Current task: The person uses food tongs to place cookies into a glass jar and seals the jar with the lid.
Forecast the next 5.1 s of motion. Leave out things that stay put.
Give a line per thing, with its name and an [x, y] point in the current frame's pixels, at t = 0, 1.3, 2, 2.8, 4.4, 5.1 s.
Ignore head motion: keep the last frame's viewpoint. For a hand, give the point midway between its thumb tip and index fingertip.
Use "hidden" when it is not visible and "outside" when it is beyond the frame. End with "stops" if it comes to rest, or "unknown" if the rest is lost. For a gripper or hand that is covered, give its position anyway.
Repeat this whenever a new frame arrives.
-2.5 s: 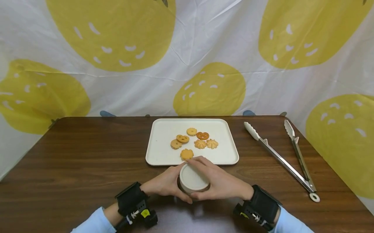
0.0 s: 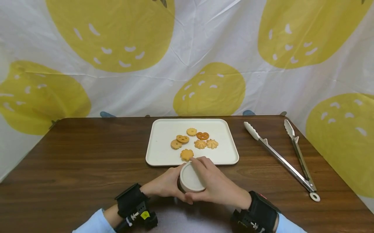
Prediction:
white round jar lid: [193, 177] [222, 174] [233, 179] stops
metal tongs with white tips: [289, 159] [289, 159] [289, 159] [289, 159] [290, 158] [292, 149]
right hand: [184, 171] [211, 167] [222, 174] [225, 165] [274, 150] [283, 150]

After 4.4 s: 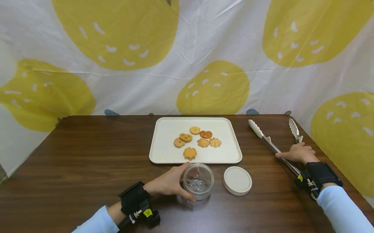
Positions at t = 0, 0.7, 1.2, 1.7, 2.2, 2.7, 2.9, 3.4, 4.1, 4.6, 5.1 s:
metal tongs with white tips: [294, 158] [296, 149] [290, 133] [277, 135] [268, 147] [267, 154] [267, 155] [267, 153] [268, 154] [268, 155] [269, 158]
right hand: [278, 149] [287, 150] [278, 133] [263, 136] [258, 150] [257, 154] [256, 155] [254, 151] [254, 152] [255, 153] [257, 157]

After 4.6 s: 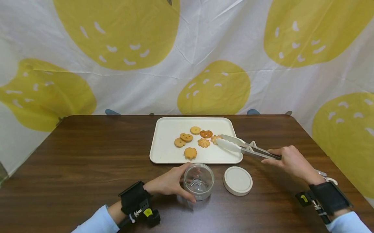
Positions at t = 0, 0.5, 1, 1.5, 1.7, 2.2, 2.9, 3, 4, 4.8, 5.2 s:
metal tongs with white tips: [269, 155] [270, 158] [272, 160] [274, 167] [275, 170] [273, 181] [271, 183] [271, 183] [269, 183] [269, 159] [266, 156]
golden swirl cookie: [216, 140] [215, 140] [214, 140] [210, 145] [208, 149] [200, 168] [198, 173] [198, 173] [195, 183] stops
right hand: [256, 153] [258, 157] [260, 160] [263, 166] [265, 169] [264, 178] [261, 181] [261, 181] [260, 182] [260, 160] [256, 156]

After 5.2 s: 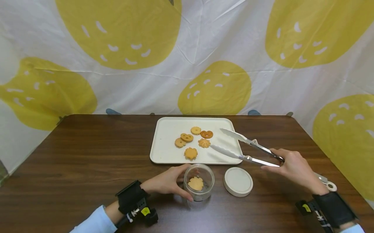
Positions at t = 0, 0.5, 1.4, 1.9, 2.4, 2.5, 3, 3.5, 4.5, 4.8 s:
metal tongs with white tips: [267, 157] [259, 156] [255, 154] [255, 154] [256, 155] [257, 155] [261, 155] [267, 158] [264, 161] [263, 159]
golden swirl cookie: [204, 143] [204, 143] [204, 143] [201, 141] [203, 139] [203, 139] [204, 139] [208, 140] [212, 142] [212, 142]
right hand: [256, 157] [248, 155] [244, 153] [243, 153] [243, 153] [244, 153] [247, 154] [253, 155] stops

